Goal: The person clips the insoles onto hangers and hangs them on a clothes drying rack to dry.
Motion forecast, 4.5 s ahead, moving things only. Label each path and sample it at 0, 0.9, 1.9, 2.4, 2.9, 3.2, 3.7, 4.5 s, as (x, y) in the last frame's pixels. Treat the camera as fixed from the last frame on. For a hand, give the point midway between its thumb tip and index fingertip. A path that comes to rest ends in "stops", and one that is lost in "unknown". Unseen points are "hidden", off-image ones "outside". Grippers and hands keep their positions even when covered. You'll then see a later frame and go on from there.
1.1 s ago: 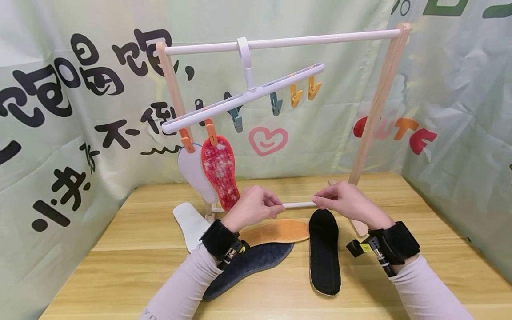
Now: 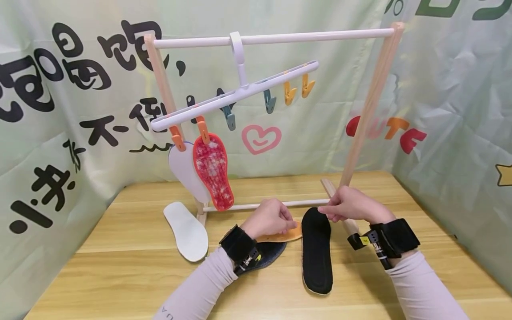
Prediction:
black insole: (316, 251) (316, 251) (314, 252) (314, 251) (311, 248) (310, 245) (311, 242) (308, 240)
left hand: (299, 228) (302, 235) (303, 240) (303, 238) (301, 234) (301, 230) (300, 228) (299, 221)
right hand: (330, 217) (337, 232) (328, 234) (327, 232) (325, 228) (324, 225) (323, 221) (319, 217)

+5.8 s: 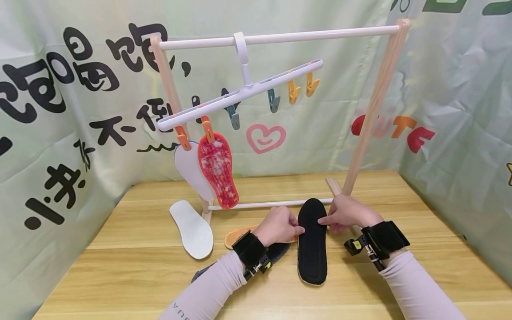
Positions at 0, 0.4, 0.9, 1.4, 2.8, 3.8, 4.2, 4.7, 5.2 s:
black insole: (312, 242) (313, 240) (311, 234) (310, 228) (307, 212) (304, 202) (302, 200) (301, 198) (296, 196)
left hand: (306, 235) (306, 231) (305, 225) (304, 220) (299, 206) (296, 199) (295, 197) (294, 194) (290, 192)
right hand: (330, 228) (329, 225) (325, 219) (323, 212) (320, 194) (318, 186) (318, 185) (317, 183) (313, 183)

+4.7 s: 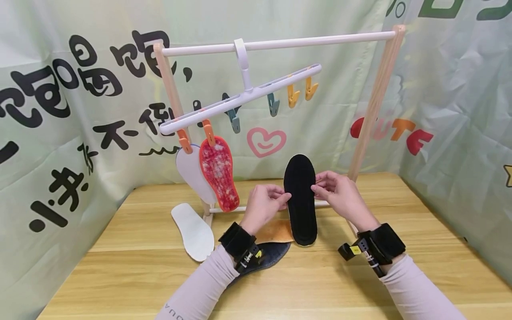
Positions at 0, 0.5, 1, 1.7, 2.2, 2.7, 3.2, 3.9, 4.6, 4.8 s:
black insole: (301, 200) (296, 198) (283, 194) (268, 186) (259, 183) (252, 178) (246, 177) stops
left hand: (294, 196) (290, 194) (277, 191) (261, 184) (253, 180) (245, 176) (240, 174) stops
right hand: (317, 185) (312, 185) (299, 183) (289, 176) (280, 156) (253, 132) (239, 119) (231, 116) stops

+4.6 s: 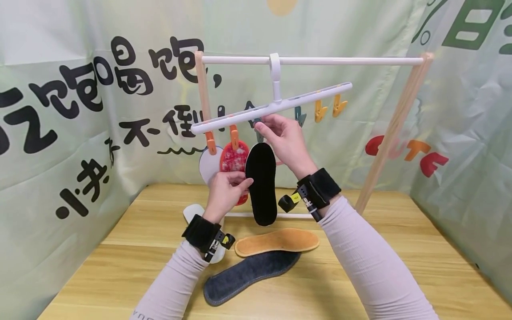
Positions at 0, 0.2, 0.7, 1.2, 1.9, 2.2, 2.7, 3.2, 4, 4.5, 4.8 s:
black insole: (262, 183) (261, 183) (261, 181) (262, 180) (262, 179) (262, 178) (262, 177) (262, 176) (262, 173) (262, 171) (264, 169)
right hand: (260, 123) (260, 123) (259, 123) (260, 123) (260, 122) (259, 122) (260, 122) (261, 126) (272, 140) (280, 151) (283, 157)

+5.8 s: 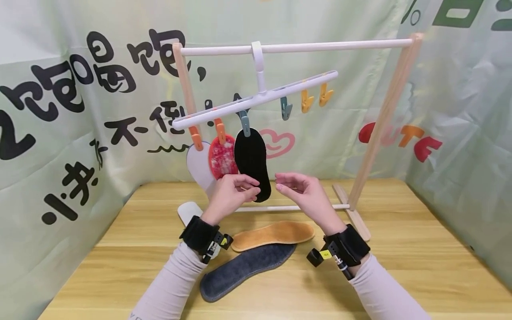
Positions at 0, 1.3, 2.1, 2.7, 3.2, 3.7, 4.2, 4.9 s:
left hand: (264, 190) (270, 200) (273, 204) (274, 209) (275, 214) (275, 218) (275, 222) (276, 227)
right hand: (279, 183) (284, 211) (285, 222) (289, 234) (291, 243) (293, 250) (293, 254) (295, 261)

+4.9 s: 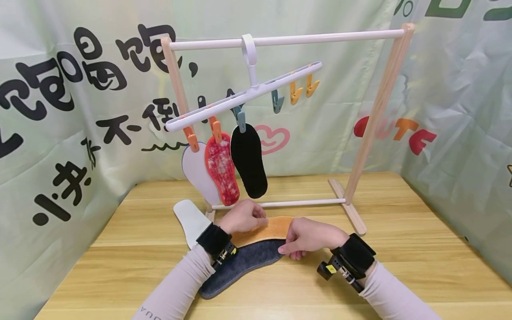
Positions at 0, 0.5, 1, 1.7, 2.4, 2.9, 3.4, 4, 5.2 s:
orange insole: (264, 230) (264, 230) (265, 231) (265, 229) (265, 225) (266, 222) (268, 220) (270, 217) (273, 210)
left hand: (271, 223) (272, 225) (272, 225) (270, 224) (269, 219) (269, 216) (270, 215) (272, 214) (275, 210)
right hand: (290, 256) (290, 254) (291, 252) (291, 246) (290, 238) (292, 232) (290, 228) (289, 222) (292, 208)

